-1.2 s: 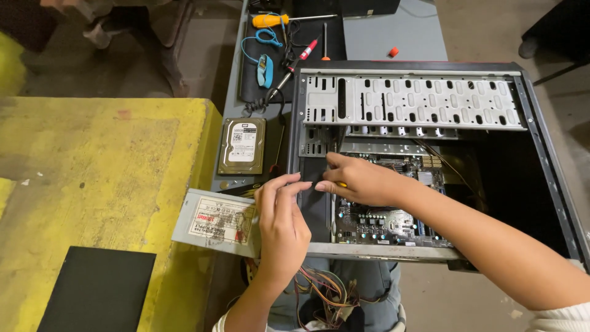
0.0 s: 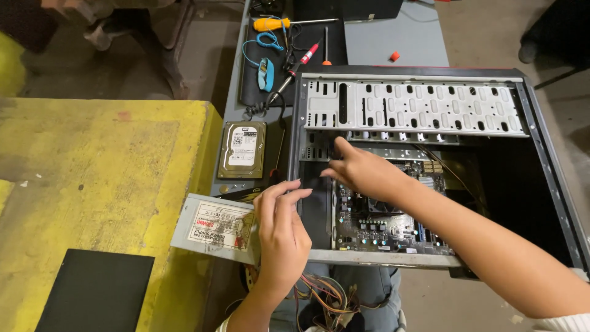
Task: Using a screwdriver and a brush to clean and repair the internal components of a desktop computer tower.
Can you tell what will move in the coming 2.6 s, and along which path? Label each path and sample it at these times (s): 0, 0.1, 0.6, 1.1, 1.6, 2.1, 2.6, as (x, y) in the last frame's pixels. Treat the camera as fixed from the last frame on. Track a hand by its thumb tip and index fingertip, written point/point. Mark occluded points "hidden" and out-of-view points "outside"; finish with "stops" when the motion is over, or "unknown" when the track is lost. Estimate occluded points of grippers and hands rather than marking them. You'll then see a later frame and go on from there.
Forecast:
small brush with yellow handle: (336, 160) (334, 162) (343, 176) (319, 176) (325, 182) (332, 212) (321, 191)
right hand: (325, 177)/(340, 173) (325, 180)/(337, 177) (317, 179)/(338, 193) (319, 187)/(333, 198) (319, 195)/(327, 203) (320, 186)/(336, 217) (321, 176)/(334, 197)

